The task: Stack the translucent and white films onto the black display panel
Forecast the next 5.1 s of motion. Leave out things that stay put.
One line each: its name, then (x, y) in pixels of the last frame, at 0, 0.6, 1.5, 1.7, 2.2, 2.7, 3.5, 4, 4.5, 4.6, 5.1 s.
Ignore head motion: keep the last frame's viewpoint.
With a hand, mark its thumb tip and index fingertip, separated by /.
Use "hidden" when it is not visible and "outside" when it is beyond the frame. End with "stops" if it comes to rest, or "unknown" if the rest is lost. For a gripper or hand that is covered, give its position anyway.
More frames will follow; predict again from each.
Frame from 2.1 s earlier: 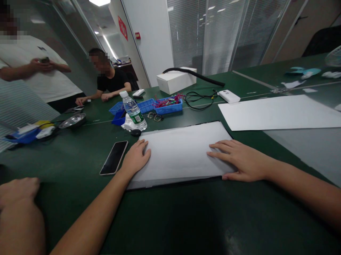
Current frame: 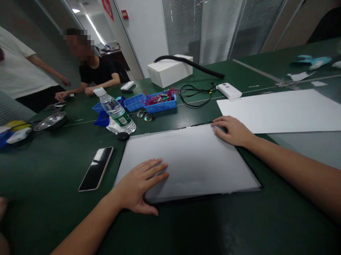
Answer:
translucent film: (181, 161) (180, 161) (181, 161) (181, 161) (180, 163) (181, 160) (182, 160) (182, 161) (183, 163) (182, 162) (129, 194)
white film: (285, 112) (285, 112) (285, 112) (285, 112) (285, 112) (285, 112) (285, 112) (285, 112) (285, 112) (285, 112) (277, 113)
left hand: (157, 218)/(171, 175) (136, 154)/(132, 144) (135, 153)/(135, 144) (135, 152)/(137, 147) (137, 153)/(139, 149) (136, 153)/(139, 150) stops
right hand: (214, 131)/(209, 127) (214, 131)/(209, 127) (215, 128)/(211, 125) (215, 128)/(211, 125) (215, 128)/(211, 125) (226, 121)/(227, 114) (223, 122)/(228, 119) (222, 123)/(216, 118) (227, 130)/(220, 120) (228, 132)/(221, 120) (239, 125)/(238, 125)

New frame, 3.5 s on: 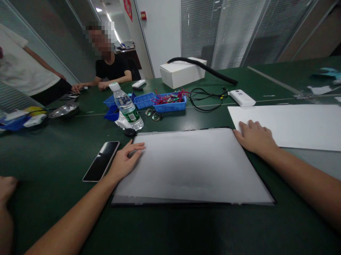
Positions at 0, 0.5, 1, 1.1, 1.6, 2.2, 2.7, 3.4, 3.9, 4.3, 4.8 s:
translucent film: (189, 164) (189, 166) (190, 167) (190, 167) (153, 135) stops
white film: (298, 126) (298, 126) (298, 126) (298, 126) (294, 128) (311, 129) (263, 162) (232, 163) (217, 161) (209, 172) (203, 167)
left hand: (144, 151)/(146, 149) (144, 152)/(146, 150) (143, 152)/(146, 150) (143, 152)/(146, 150) (142, 152)/(145, 150) (141, 153)/(145, 151) (142, 154)/(146, 151) (145, 158)/(148, 151) (146, 158)/(148, 150) (148, 160)/(147, 147) (144, 157)/(145, 147)
right hand: (234, 130)/(239, 127) (233, 130)/(227, 125) (238, 138)/(231, 127) (239, 140)/(232, 128) (253, 135)/(250, 135) (276, 129)/(268, 128) (219, 209)/(206, 189) (223, 214)/(205, 185) (239, 152)/(230, 147) (225, 172)/(215, 156) (234, 149)/(231, 138)

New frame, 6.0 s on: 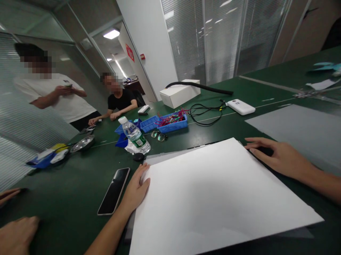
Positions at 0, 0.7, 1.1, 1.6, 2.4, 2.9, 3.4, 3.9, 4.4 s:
white film: (205, 195) (206, 191) (205, 192) (203, 194) (210, 194) (210, 192) (204, 184) (200, 186) (199, 185)
left hand: (149, 177)/(149, 166) (152, 175)/(150, 168) (149, 172)/(150, 169) (149, 172)/(151, 171) (157, 191)/(157, 175) outside/(169, 209) (154, 240)/(155, 199) (152, 235)/(153, 204) (150, 233)/(137, 194)
right hand: (249, 148)/(245, 143) (248, 148)/(247, 149) (250, 148)/(246, 148) (249, 149)/(245, 147) (254, 162)/(242, 153) (302, 242)/(271, 200) (291, 233)/(261, 198) (290, 230)/(260, 199) (284, 229)/(269, 180)

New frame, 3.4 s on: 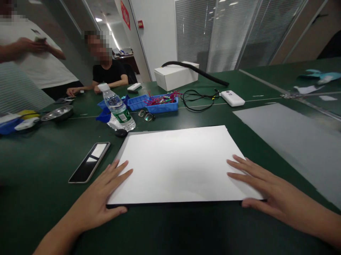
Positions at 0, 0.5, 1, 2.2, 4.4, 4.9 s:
white film: (181, 161) (176, 162) (176, 162) (172, 167) (181, 164) (181, 164)
translucent film: (293, 143) (293, 143) (293, 143) (293, 143) (293, 143) (305, 146)
left hand: (125, 206)/(130, 171) (123, 202)/(127, 175) (123, 201)/(113, 166) (126, 212)/(118, 170) (129, 204)/(130, 160) (129, 202)/(132, 163)
right hand: (244, 203)/(228, 175) (244, 200)/(227, 176) (239, 200)/(238, 161) (242, 204)/(230, 167) unknown

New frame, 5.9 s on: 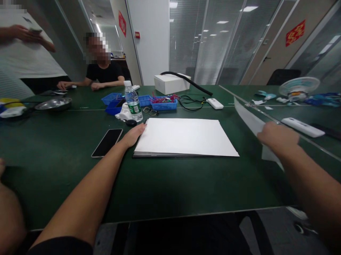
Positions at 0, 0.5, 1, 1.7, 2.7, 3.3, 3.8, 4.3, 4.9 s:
translucent film: (259, 131) (197, 126) (186, 129) (185, 134) (184, 137) stops
left hand: (143, 126)/(147, 124) (152, 130)/(150, 124) (150, 124)/(150, 126) (151, 125)/(149, 123) stops
right hand: (259, 131)/(267, 131) (210, 140)/(206, 136) (216, 150)/(203, 139) (222, 133)/(219, 122) (220, 137)/(218, 125) stops

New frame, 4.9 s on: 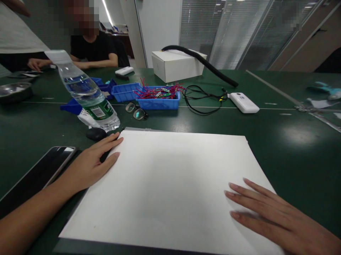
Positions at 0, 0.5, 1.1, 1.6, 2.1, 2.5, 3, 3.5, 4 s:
white film: (182, 181) (182, 181) (182, 181) (182, 181) (185, 184) (187, 174) (183, 164) (198, 169) (201, 185)
translucent film: (182, 183) (182, 183) (182, 183) (182, 183) (185, 184) (187, 175) (183, 165) (198, 169) (201, 185)
black display panel: hidden hidden hidden hidden (186, 195) (188, 187) (183, 171) (200, 183) (204, 207)
left hand: (120, 154)/(122, 139) (119, 153)/(122, 139) (118, 153)/(122, 140) (107, 154)/(112, 144) (100, 171)/(110, 158) (101, 170)/(110, 158) unknown
right hand: outside/(234, 218) outside/(232, 215) (264, 234)/(246, 195) (263, 195)/(266, 166) (284, 186)/(272, 167) outside/(302, 155) (283, 185)/(266, 158) (300, 172)/(281, 163) outside

